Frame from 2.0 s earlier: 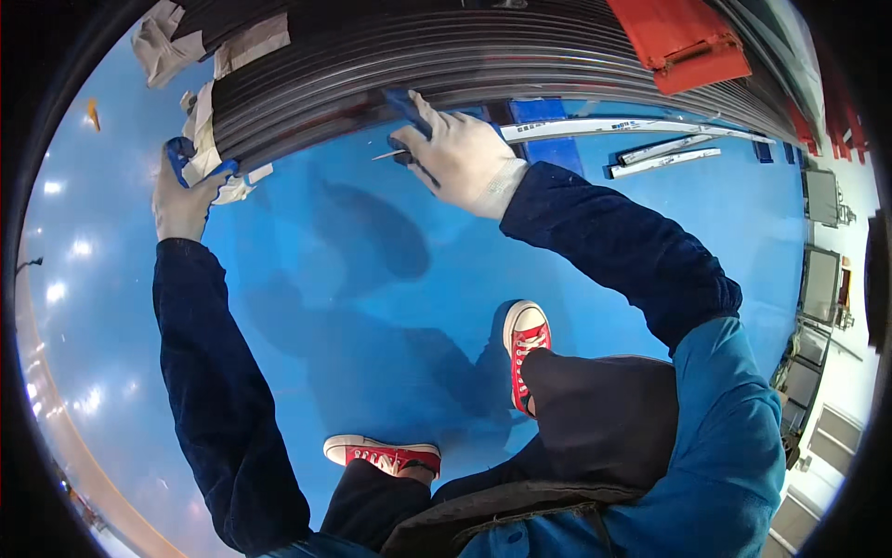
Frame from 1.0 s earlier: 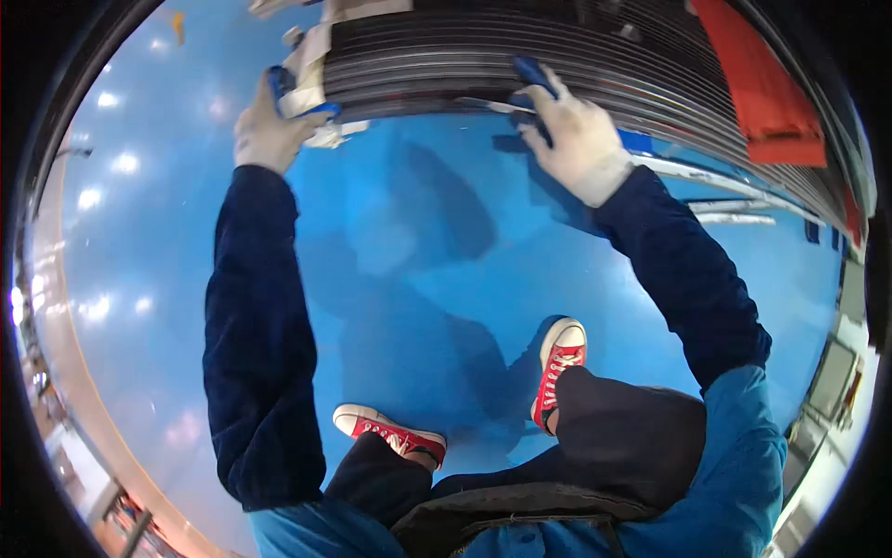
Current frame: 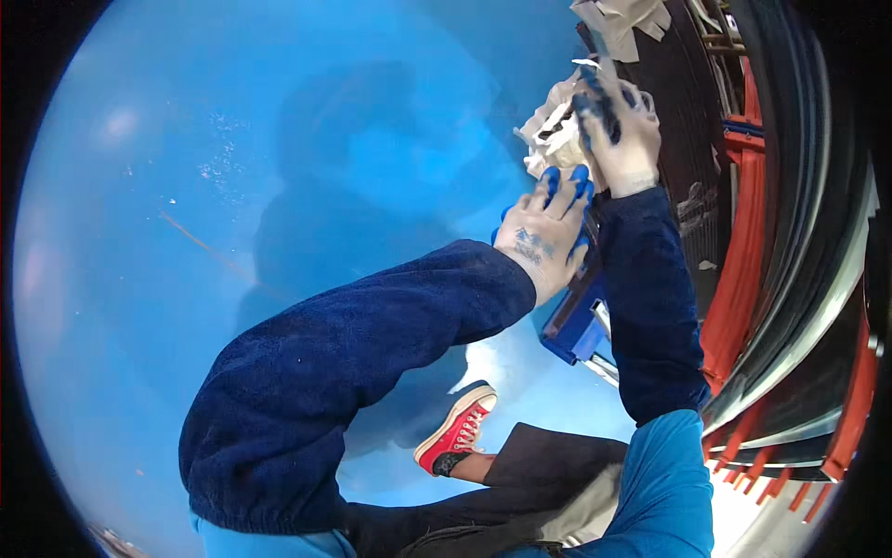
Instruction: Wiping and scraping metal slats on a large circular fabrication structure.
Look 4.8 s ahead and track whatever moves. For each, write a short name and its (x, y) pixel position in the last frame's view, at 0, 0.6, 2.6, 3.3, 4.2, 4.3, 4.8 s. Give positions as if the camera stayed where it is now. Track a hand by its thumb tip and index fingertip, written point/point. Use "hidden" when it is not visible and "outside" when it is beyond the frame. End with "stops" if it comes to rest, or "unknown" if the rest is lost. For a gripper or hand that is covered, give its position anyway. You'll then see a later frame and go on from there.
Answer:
knife with taped handle: (604, 63) (635, 111) (616, 284) (635, 259) (662, 248) (663, 246) (672, 235)
crumpled white wrapping paper: (560, 151) (583, 160) (528, 133) (530, 135) (535, 137) stops
left hand: (573, 238)/(579, 189) (567, 195)/(571, 147) (544, 114)/(541, 96) (541, 109)/(538, 94) (545, 112)/(541, 98) stops
right hand: (600, 118)/(603, 88) (603, 151)/(622, 134) (598, 306)/(613, 290) (617, 283)/(632, 266) (642, 268)/(656, 250) (645, 267)/(659, 250) (649, 256)/(661, 239)

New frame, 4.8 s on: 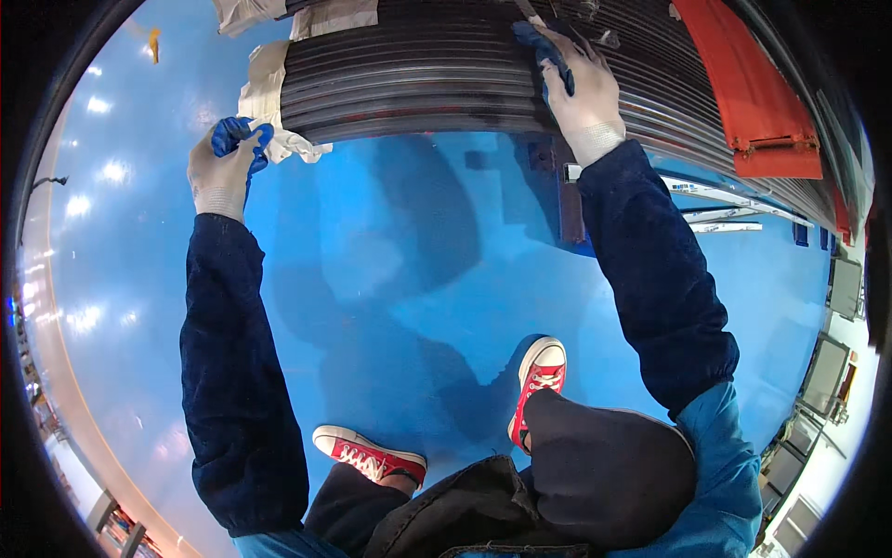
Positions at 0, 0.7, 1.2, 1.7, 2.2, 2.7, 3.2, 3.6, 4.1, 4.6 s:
knife with taped handle: (534, 20) (535, 2) (472, 57) (399, 138) (343, 155) (299, 211) (357, 155) (323, 161) (269, 217) (369, 278)
crumpled white wrapping paper: (290, 144) (290, 145) (315, 144) (299, 143) (293, 145) (285, 131) (283, 122) (269, 118) (229, 92) (266, 214)
strip of beige wrapping paper: (263, 81) (263, 81) (272, 68) (244, 100) (244, 100) (244, 100) (244, 100) (244, 100) (254, 67) (270, 91)
left hand: (261, 129)/(251, 135) (262, 133)/(251, 135) (304, 82)/(257, 85) (268, 141)/(255, 142) (269, 146)/(268, 146) (273, 155)/(261, 151) (278, 146)/(257, 134) (268, 142)/(257, 134) (218, 108)/(207, 101) (261, 170)/(221, 131)
right hand: (544, 69)/(529, 38) (544, 39)/(540, 9) (554, 43)/(556, 17) (424, 161)/(406, 152) (356, 166)/(343, 172) (298, 223)/(302, 240) (368, 184)/(351, 185) (338, 183)/(321, 188) (286, 243)/(288, 245) (382, 300)/(377, 301)

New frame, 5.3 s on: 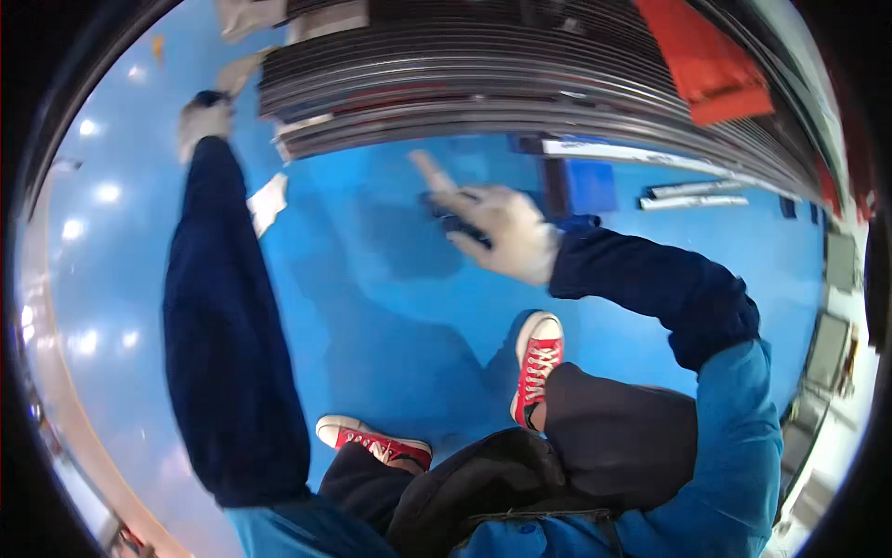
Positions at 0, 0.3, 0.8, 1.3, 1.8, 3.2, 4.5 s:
knife with taped handle: (438, 179) (504, 7) (483, 18) (492, 114) (488, 151) (500, 160) hidden
strip of beige wrapping paper: (240, 73) (237, 58) (246, 91) stops
narrow bundle of dark metal tubes: (530, 73) (524, 60) (517, 86) (563, 166) (546, 196) (511, 192) (505, 197)
left hand: (218, 105)/(216, 106) (213, 79)/(206, 86) (247, 94)/(267, 95) (271, 182)/(287, 181) (292, 209)/(301, 209) (307, 263)/(320, 252) (300, 253)/(319, 246)
right hand: (465, 236)/(435, 194) (498, 79)/(493, 8) (489, 107)/(484, 30) (494, 210)/(492, 125) (491, 239)/(488, 163) (495, 240)/(493, 167) unknown

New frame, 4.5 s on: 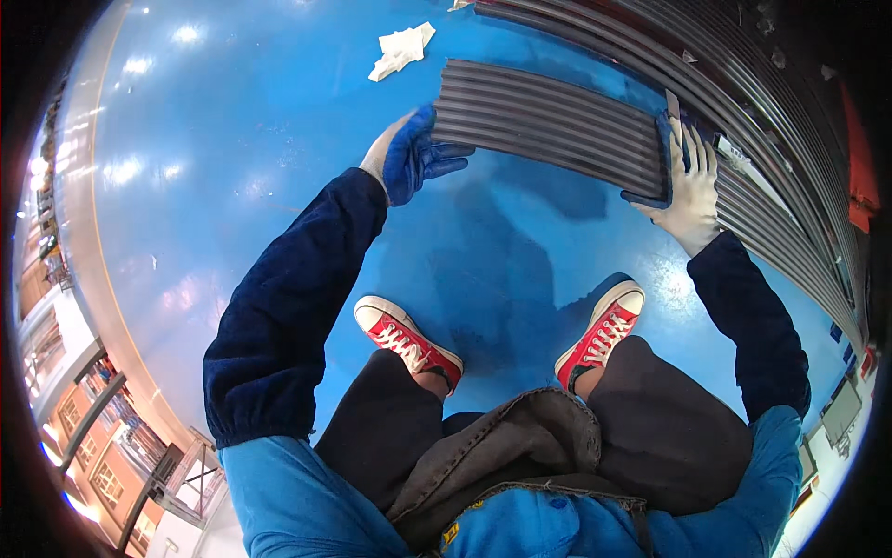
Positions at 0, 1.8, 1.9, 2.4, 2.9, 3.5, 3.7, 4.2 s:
knife with taped handle: hidden (676, 66) (662, 52) (657, 84) (723, 13) (706, 16) (713, 28) (773, 97)
narrow bundle of dark metal tubes: (662, 156) (678, 202) stops
few loose dark metal tubes: (676, 73) (673, 110) (666, 113) (659, 126) (670, 128) (636, 121) (641, 127) (668, 133)
wide bundle of dark metal tubes: (711, 49) (711, 49) (711, 49) (711, 49) (712, 59) (699, 70) (708, 86) (727, 103)
left hand: (434, 107)/(451, 111) (454, 21)/(466, 21) (447, 20)/(458, 21) (447, 27)/(466, 34) (454, 24)/(467, 35) (436, 16)/(439, 15) (443, 25)/(449, 20) (455, 36)/(465, 52)

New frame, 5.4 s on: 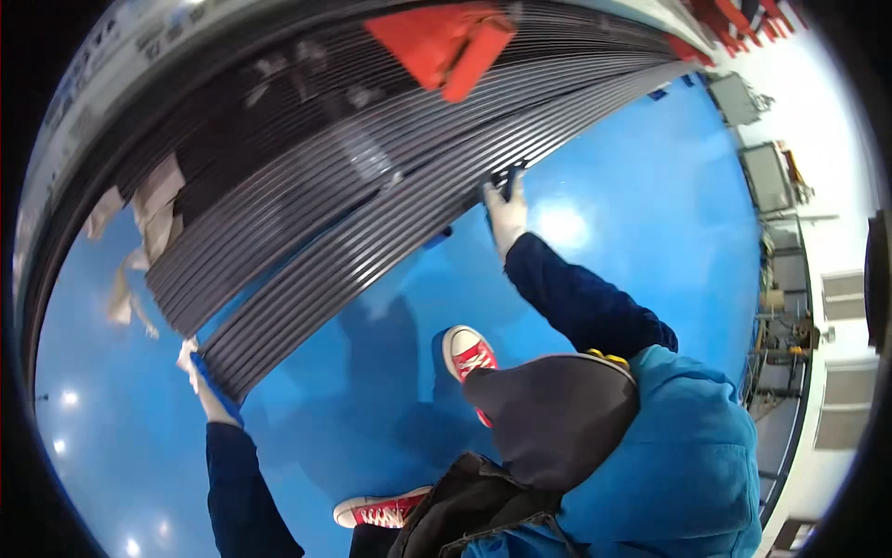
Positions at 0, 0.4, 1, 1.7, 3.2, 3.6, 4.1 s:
knife with taped handle: (503, 179) (533, 238) (401, 365) (474, 411) (788, 309) (775, 332) (783, 266)
left hand: (193, 347)/(210, 338) (133, 378)/(117, 344) unknown
right hand: (489, 189)/(513, 172) (573, 305)/(536, 256) (473, 398)/(416, 381) (534, 420)/(481, 418) (790, 325)/(786, 321) (779, 336)/(773, 342) (784, 263)/(781, 269)

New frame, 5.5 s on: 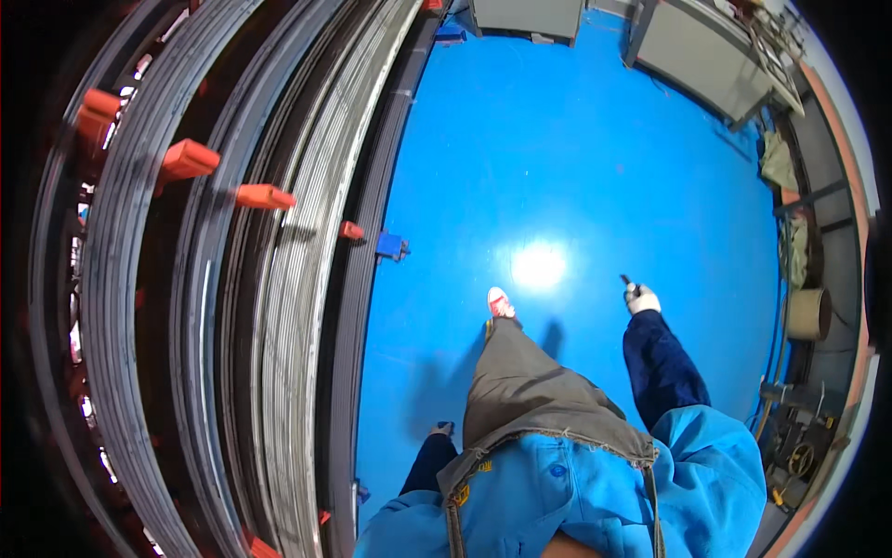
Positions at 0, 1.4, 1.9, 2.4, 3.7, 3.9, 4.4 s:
knife with taped handle: (629, 285) (459, 54) (419, 67) (387, 78) (433, 48) stops
narrow bundle of dark metal tubes: (360, 272) hidden (407, 118) (398, 121) (395, 126) stops
left hand: (443, 415)/(439, 414) (440, 102)/(436, 109) (398, 121)/(405, 121) (391, 125)/(393, 133) stops
right hand: (633, 295)/(636, 298) (463, 52)/(466, 53) (408, 84)/(402, 81) (390, 80)/(389, 77) (434, 49)/(432, 51) stops

